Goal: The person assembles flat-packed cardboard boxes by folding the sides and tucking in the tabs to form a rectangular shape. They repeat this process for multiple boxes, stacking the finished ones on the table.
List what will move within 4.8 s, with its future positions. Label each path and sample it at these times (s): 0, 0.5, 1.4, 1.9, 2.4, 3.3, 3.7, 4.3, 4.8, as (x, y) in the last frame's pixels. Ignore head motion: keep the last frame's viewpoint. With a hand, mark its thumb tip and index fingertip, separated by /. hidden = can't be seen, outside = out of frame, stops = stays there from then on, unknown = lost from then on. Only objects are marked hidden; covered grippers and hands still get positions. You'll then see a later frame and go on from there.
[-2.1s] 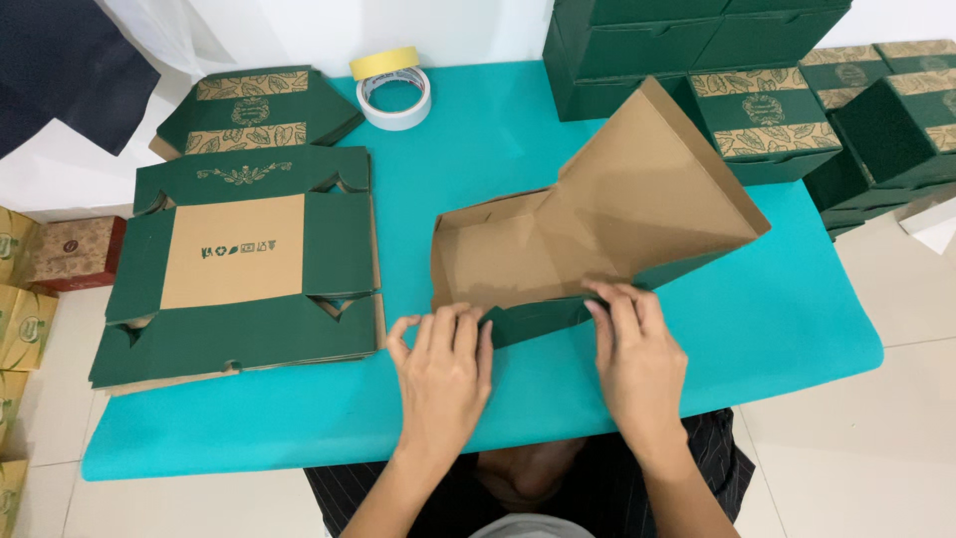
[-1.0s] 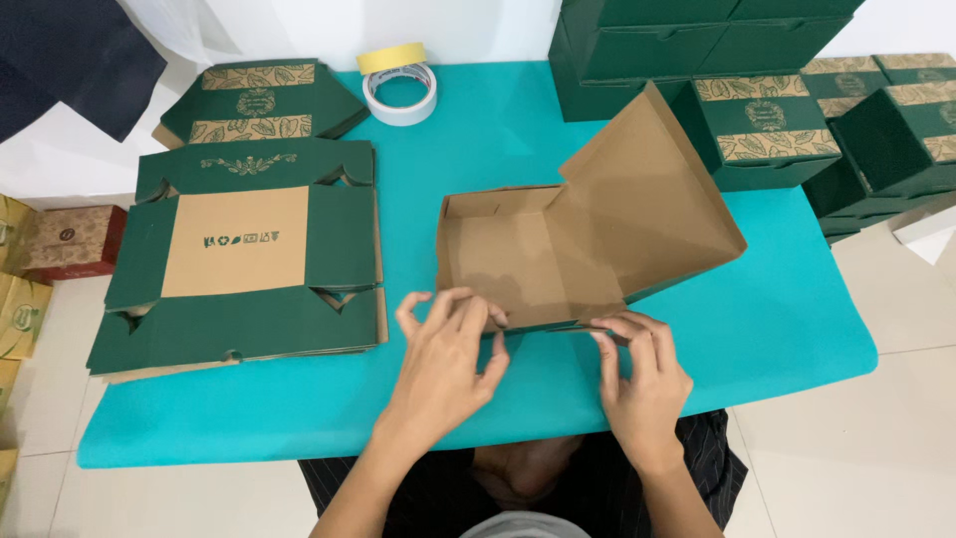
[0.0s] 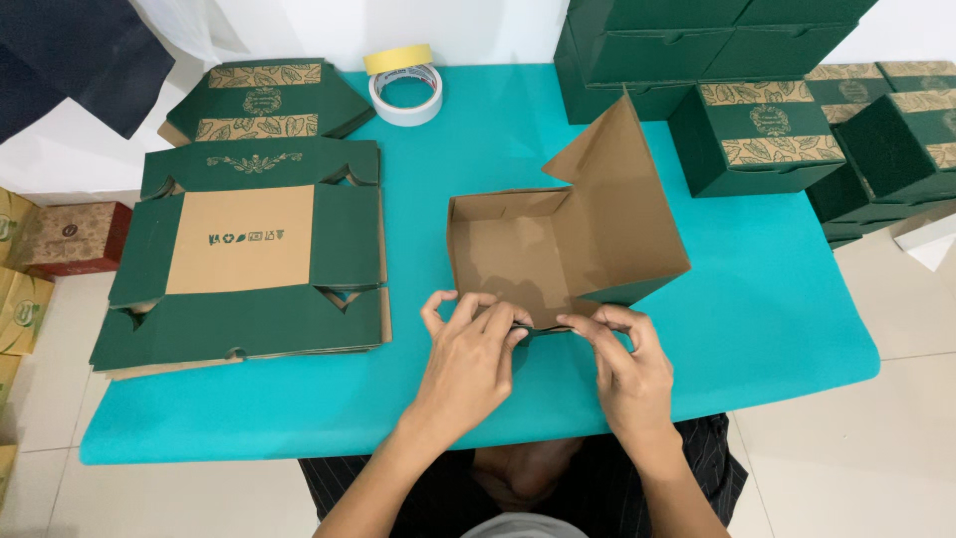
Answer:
green cardboard box with leaf-pattern lid: (565, 239) (547, 244) (542, 247) (534, 250) (534, 249) (541, 247) (532, 251) (538, 280) (533, 327)
left hand: (514, 329)/(524, 330) (514, 327)/(525, 331) (471, 343)/(477, 340) (474, 333)/(477, 333) (492, 328)/(504, 322) (492, 369)/(471, 305) (478, 370)/(497, 325) (473, 366)/(433, 301) (460, 372)/(387, 285)
right hand: (595, 328)/(568, 316) (563, 330)/(557, 313) (598, 334)/(560, 314) (586, 331)/(559, 331) (583, 333)/(560, 334) (571, 357)/(572, 330) (561, 353)/(553, 320) (604, 317)/(611, 297) (596, 321)/(650, 248)

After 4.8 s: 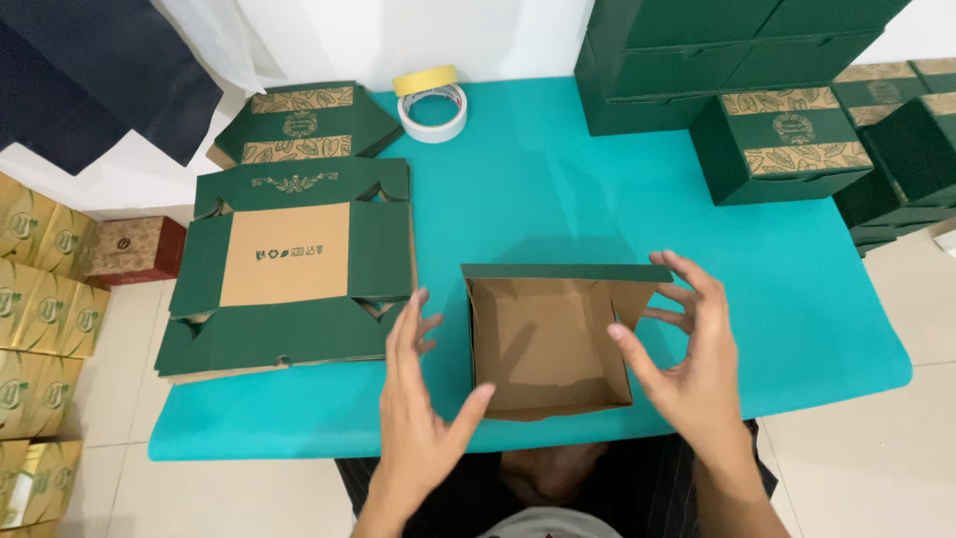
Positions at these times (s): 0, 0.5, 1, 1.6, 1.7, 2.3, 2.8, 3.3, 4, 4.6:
green cardboard box with leaf-pattern lid: (556, 336) (547, 342) (555, 363) (555, 358) (555, 358) (555, 351) (555, 352) (552, 352) (550, 356) (554, 345)
left hand: (489, 380)/(420, 299) (439, 329)/(467, 294) (460, 377)/(476, 338) (454, 387)/(472, 344) (468, 412)/(474, 344) (492, 409)/(476, 343) (500, 409)/(479, 344) (497, 408)/(498, 359) (501, 416)/(503, 371) (510, 320)/(502, 256)
right hand: (616, 330)/(668, 261) (671, 329)/(638, 315) (627, 388)/(632, 357) (650, 411)/(622, 354) (640, 428)/(625, 355) (635, 394)/(634, 342) (635, 403)/(635, 353) (632, 403)/(612, 356) (634, 396)/(607, 366) (590, 319)/(597, 254)

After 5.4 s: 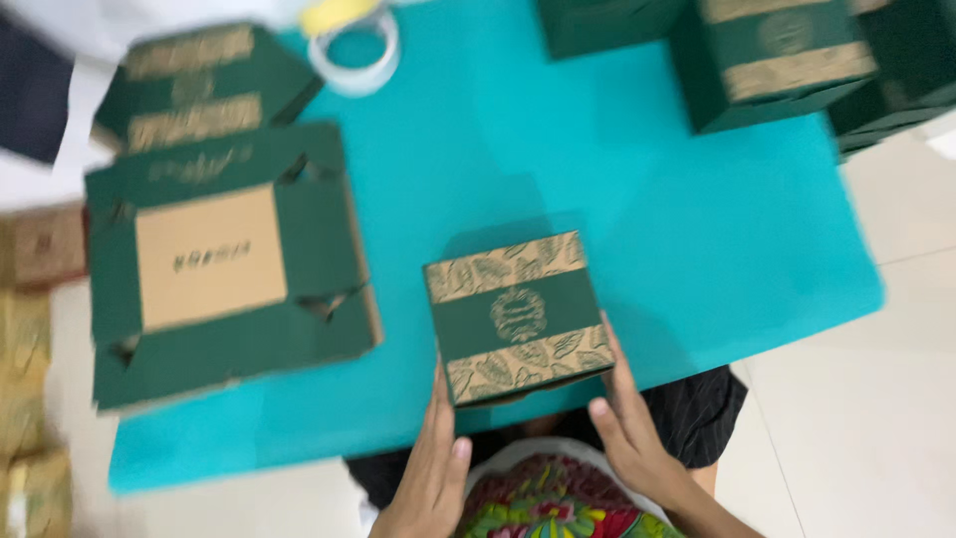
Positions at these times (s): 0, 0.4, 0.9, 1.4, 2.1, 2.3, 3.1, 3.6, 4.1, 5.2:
green cardboard box with leaf-pattern lid: (518, 318) (563, 316) (654, 154) (643, 144) (646, 141) (641, 148) stops
flat green and brown box blank: (206, 221) (206, 221) (206, 221) (206, 221) (206, 221) (206, 221) (206, 221) (206, 221) (79, 411) (120, 410)
left hand: (487, 474)/(470, 404) (544, 440)/(507, 361) (625, 236)/(608, 185) (620, 218)/(610, 168) (599, 253)/(585, 198) (539, 379)/(544, 327) (385, 486)/(388, 456) (345, 500)/(358, 475) (281, 523)/(269, 453) (165, 514)/(173, 449)
right hand: (597, 398)/(609, 325) (658, 369)/(653, 312) (746, 154)/(737, 134) (735, 125)/(731, 125) (760, 147)/(754, 124) (795, 180)/(811, 157) (508, 398)/(516, 370) (513, 401)/(514, 370) (515, 401)/(509, 384) (511, 414)/(499, 403)

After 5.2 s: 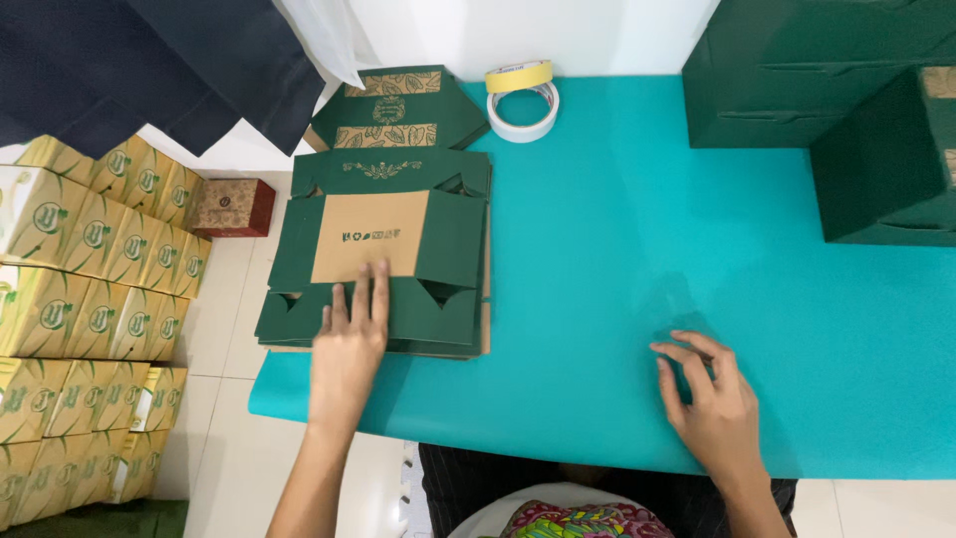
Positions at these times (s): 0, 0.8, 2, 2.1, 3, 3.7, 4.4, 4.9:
flat green and brown box blank: (375, 211) (446, 171) (596, 285) (598, 283) (600, 283) (603, 282) (618, 327) (616, 285)
left hand: (357, 309)/(378, 262) (428, 391)/(414, 381) (548, 399)/(541, 372) (549, 393)/(542, 353) (583, 449)/(597, 407) (537, 429)/(552, 390) (534, 435)/(562, 407) (565, 282)/(548, 258)
right hand: (664, 362)/(658, 346) (722, 398)/(709, 352) (693, 402)/(692, 389) (689, 393)/(694, 372) (628, 446)/(613, 409) (702, 450)/(674, 411) (737, 471)/(682, 435) (693, 299)/(681, 271)

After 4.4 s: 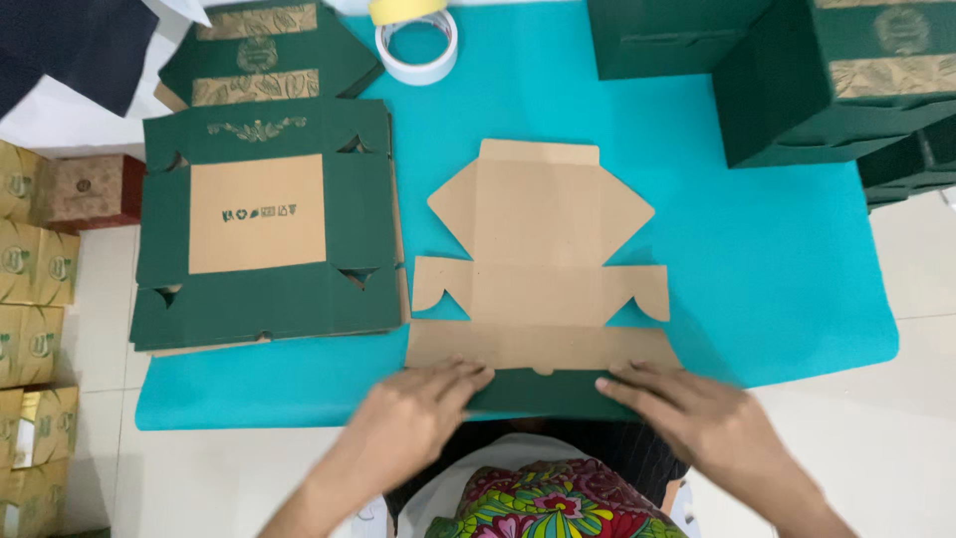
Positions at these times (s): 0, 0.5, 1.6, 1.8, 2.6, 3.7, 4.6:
flat green and brown box blank: (539, 284) (542, 243) (536, 245) (540, 247) (528, 267) (512, 268) (524, 261)
left hand: (461, 407)/(487, 375) (481, 243)/(462, 219) (546, 312)/(522, 236) (537, 300)/(531, 237) (562, 290)/(548, 216) (561, 290)/(548, 214) (562, 286)/(552, 294)
right hand: (656, 411)/(604, 385) (607, 247)/(595, 220) (571, 265)/(584, 211) (591, 275)/(605, 226) (636, 294)/(668, 248) (539, 314)/(580, 227) (634, 293)/(643, 266)

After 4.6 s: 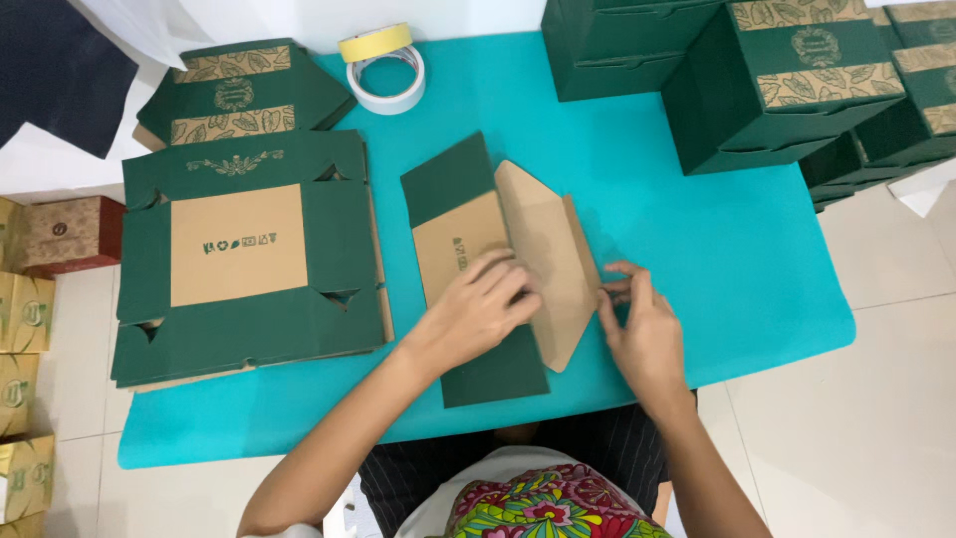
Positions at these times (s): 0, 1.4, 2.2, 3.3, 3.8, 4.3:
flat green and brown box blank: (497, 273) (475, 271) (472, 271) (469, 259) stops
left hand: (534, 295)/(525, 303) (530, 363)/(519, 337) (560, 363)/(550, 306) (499, 311)/(463, 262) (470, 350)/(481, 319) (451, 429)/(412, 328)
right hand: (604, 297)/(611, 272) (605, 305)/(608, 289) (573, 348)/(576, 302) (548, 356)/(541, 327) (516, 354)/(500, 322) (525, 330)/(506, 311)

